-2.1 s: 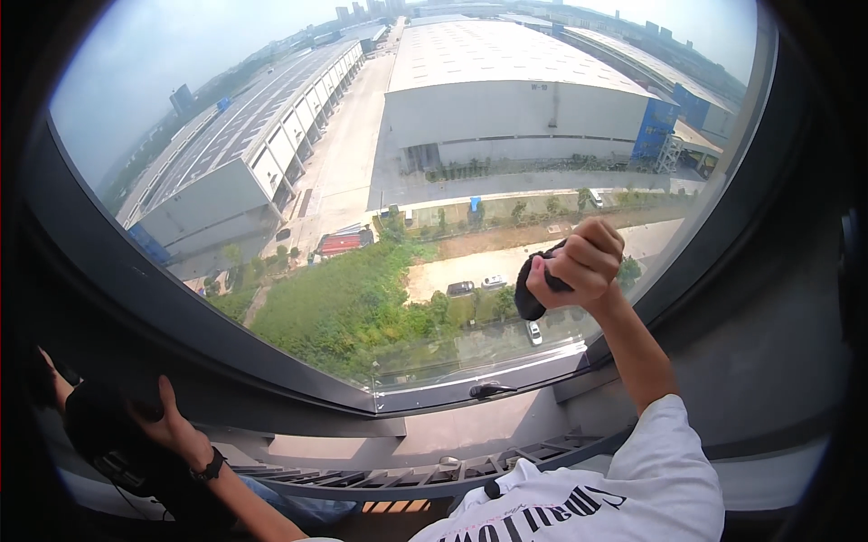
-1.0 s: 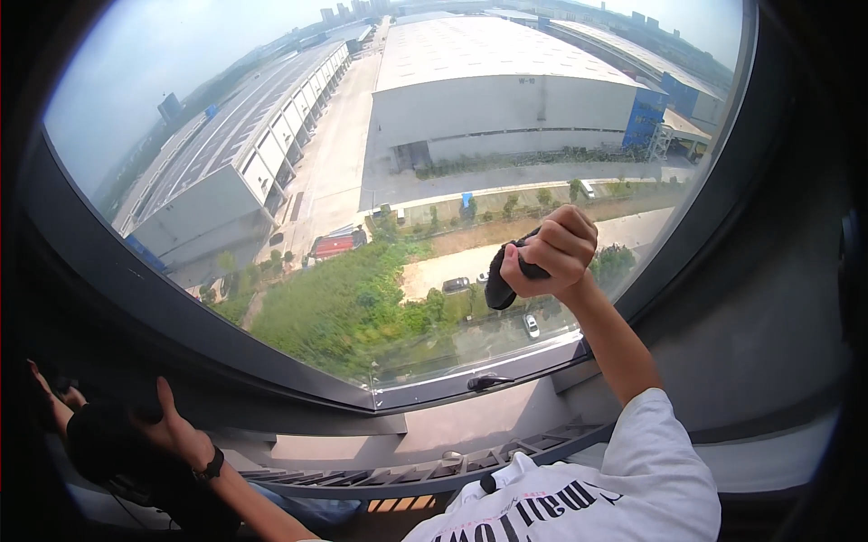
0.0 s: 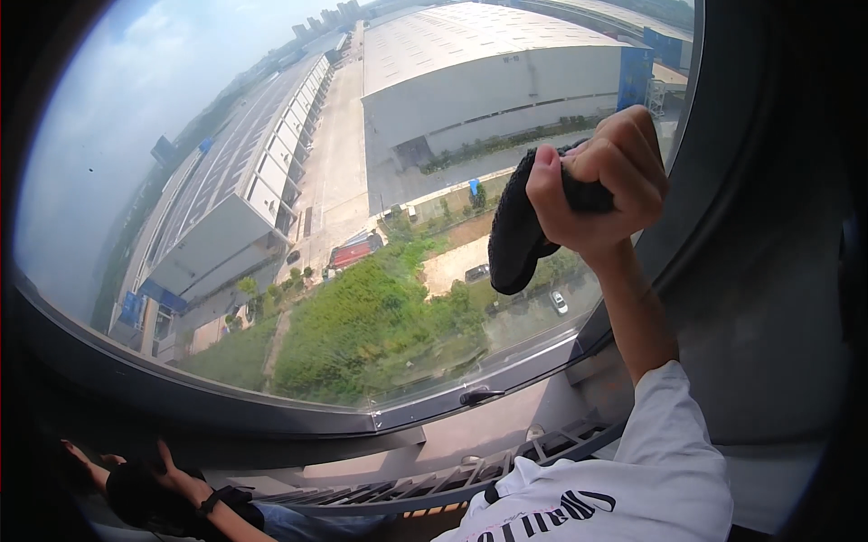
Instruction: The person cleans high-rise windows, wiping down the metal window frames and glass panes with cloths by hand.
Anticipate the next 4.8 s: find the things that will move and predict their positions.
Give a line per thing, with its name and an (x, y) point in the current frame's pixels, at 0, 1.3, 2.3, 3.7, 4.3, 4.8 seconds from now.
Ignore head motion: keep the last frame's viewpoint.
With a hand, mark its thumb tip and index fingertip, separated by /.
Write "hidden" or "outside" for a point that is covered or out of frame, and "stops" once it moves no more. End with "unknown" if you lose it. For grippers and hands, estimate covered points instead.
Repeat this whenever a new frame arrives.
dark gray and purple cleaning cloth: (529, 217) (510, 351) (514, 368) (525, 267) (507, 260) (422, 272)
left hand: (160, 444)/(144, 449) (390, 420)/(342, 390) (509, 388)/(491, 384) (120, 445)/(122, 451) (131, 440)/(115, 444) (137, 445)/(120, 443)
right hand: (553, 151)/(584, 178) (517, 326)/(532, 321) (506, 401)/(525, 377) (469, 239)/(491, 180) (409, 248)/(414, 185) (408, 284)/(409, 234)

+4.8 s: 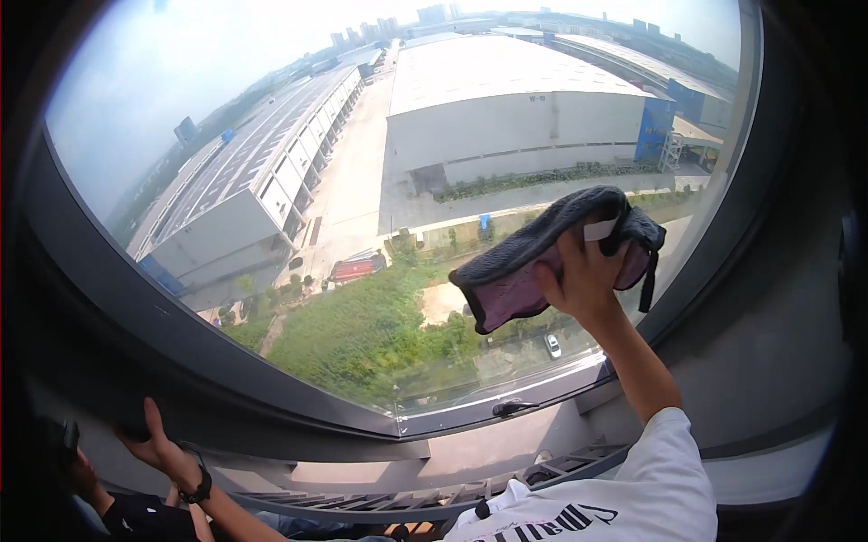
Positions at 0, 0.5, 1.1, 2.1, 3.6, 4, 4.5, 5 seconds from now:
dark gray and purple cleaning cloth: (556, 251) (523, 303) (546, 178) (549, 226) (482, 255) (362, 310) (334, 307) (393, 328)
left hand: (144, 404)/(119, 398) (149, 399)/(122, 395) (333, 388)/(329, 390) (381, 378)/(370, 386) (77, 347)/(55, 334) (77, 352)/(56, 343) (78, 355)/(58, 349) (78, 347)/(57, 345)
right hand: (537, 262)/(552, 216) (487, 327)/(493, 291) (533, 194)/(554, 142) (547, 224)/(559, 177) (447, 281)/(446, 245) (334, 358)/(319, 323) (320, 349)/(335, 346) (385, 365)/(405, 358)

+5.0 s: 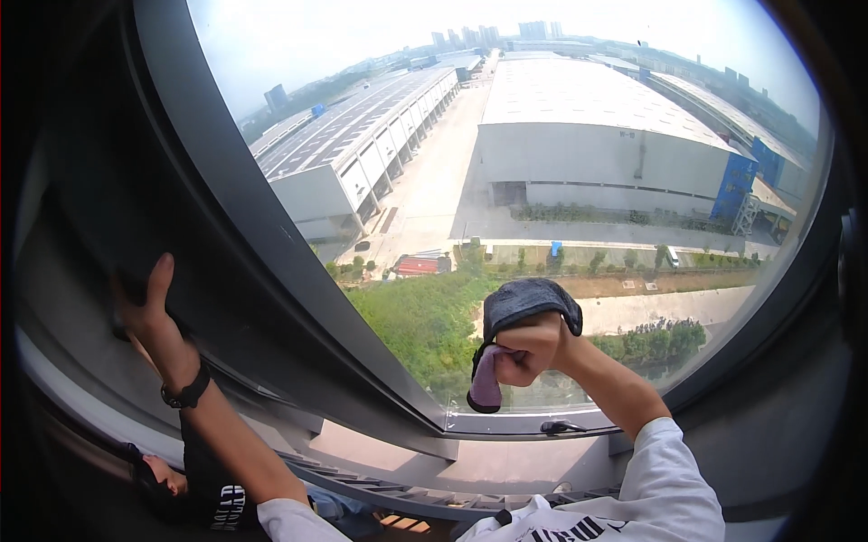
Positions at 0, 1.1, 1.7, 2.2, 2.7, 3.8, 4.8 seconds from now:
dark gray and purple cleaning cloth: (519, 314) (534, 423) (556, 465) (547, 450) (422, 451) (445, 449) (598, 271)
right hand: (504, 347)/(524, 343) (541, 418)/(552, 417) (558, 449)/(562, 441) (541, 435)/(548, 426) (412, 438)/(422, 414) (434, 422)/(431, 406) (595, 272)/(621, 262)

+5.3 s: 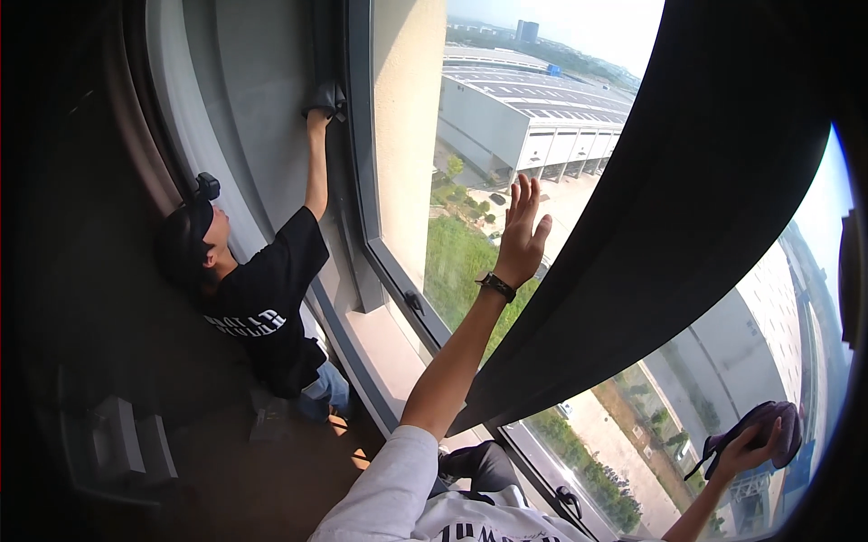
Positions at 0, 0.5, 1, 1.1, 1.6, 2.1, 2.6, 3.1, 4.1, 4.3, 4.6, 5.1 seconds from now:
dark gray and purple cleaning cloth: (755, 432) (759, 390) (821, 339) (739, 367) (699, 341) (666, 369) (757, 469) (759, 412) (670, 474) (672, 470) (666, 467) (665, 471)
left hand: (551, 217)/(534, 176) (574, 320)/(535, 246) (596, 325)/(561, 254) (603, 325)/(567, 254) (610, 330)/(576, 254) (609, 333)/(581, 263) (613, 328)/(574, 251) (606, 328)/(568, 253) (635, 496)/(651, 442) (653, 475)/(662, 438) (655, 465)/(663, 446) (623, 502)/(636, 515)
right hand: (761, 424)/(779, 420) (740, 384)/(737, 412) (781, 354)/(783, 380) (726, 380)/(728, 398) (678, 351)/(684, 364) (687, 331)/(688, 345) (789, 430)/(774, 452) (786, 368)/(780, 387) (696, 476)/(685, 476) (691, 491)/(681, 489) (650, 484)/(654, 491) (608, 476)/(625, 467)

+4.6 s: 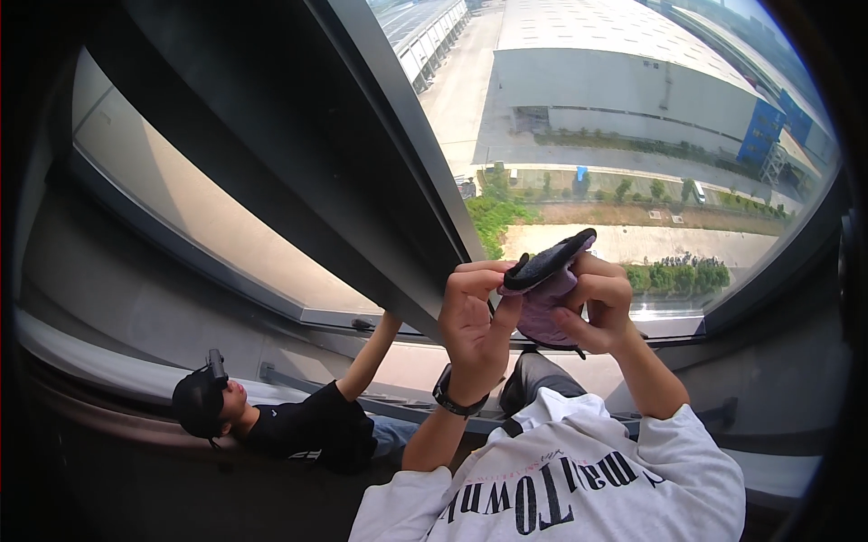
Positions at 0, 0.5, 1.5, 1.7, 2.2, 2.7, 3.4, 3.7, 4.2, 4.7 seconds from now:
dark gray and purple cleaning cloth: (549, 287) (592, 274) (639, 145) (702, 151) (471, 108) (733, 171) (716, 188) (699, 196) (674, 206) (665, 211)
left hand: (526, 300)/(511, 280) (569, 338)/(581, 345) (459, 230)/(451, 207) (474, 214)/(465, 188) (454, 232)/(478, 218) (497, 239)/(507, 224) (482, 253)/(477, 218) (492, 278)/(495, 256) (404, 251)/(321, 247) (415, 266)/(369, 254)
right hand: (555, 312)/(575, 310) (550, 323)/(553, 304) (596, 150)/(601, 116) (643, 156)/(651, 127) (449, 155)/(437, 112) (712, 169)/(720, 145) (724, 192)/(710, 167) (714, 201)/(698, 177) (695, 209)/(677, 186) (677, 201)/(667, 196)

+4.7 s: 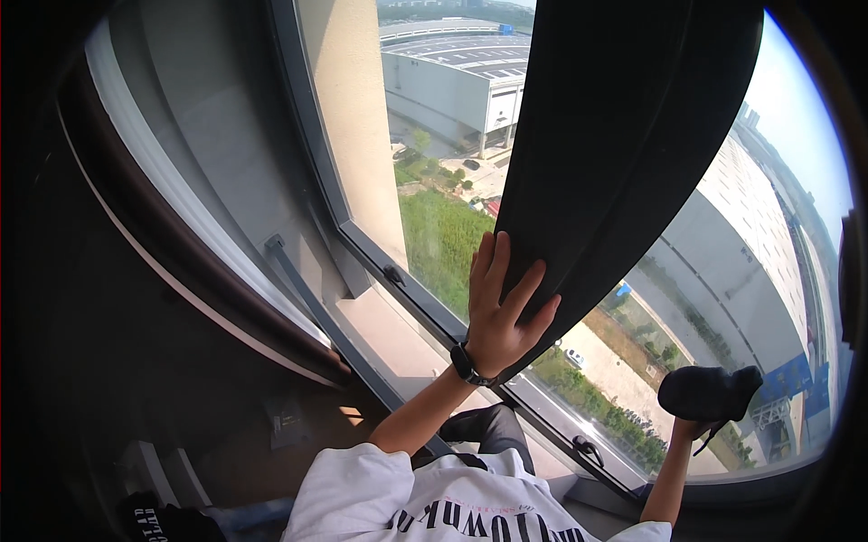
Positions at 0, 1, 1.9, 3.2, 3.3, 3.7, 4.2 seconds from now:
dark gray and purple cleaning cloth: (708, 394) (563, 299) (550, 274) (584, 175) (592, 174) (535, 291) (606, 261)
left hand: (553, 298)/(539, 258) (518, 359)/(518, 340) (584, 308)/(559, 234) (616, 216)/(598, 105) (624, 212)/(587, 91) (563, 314)/(540, 258) (532, 312)/(529, 255)
right hand: (721, 394)/(718, 385) (530, 286)/(541, 264) (577, 347)/(576, 316) (593, 370)/(588, 366) (594, 371)/(589, 366) (534, 404)/(528, 392) (529, 271)/(572, 228)

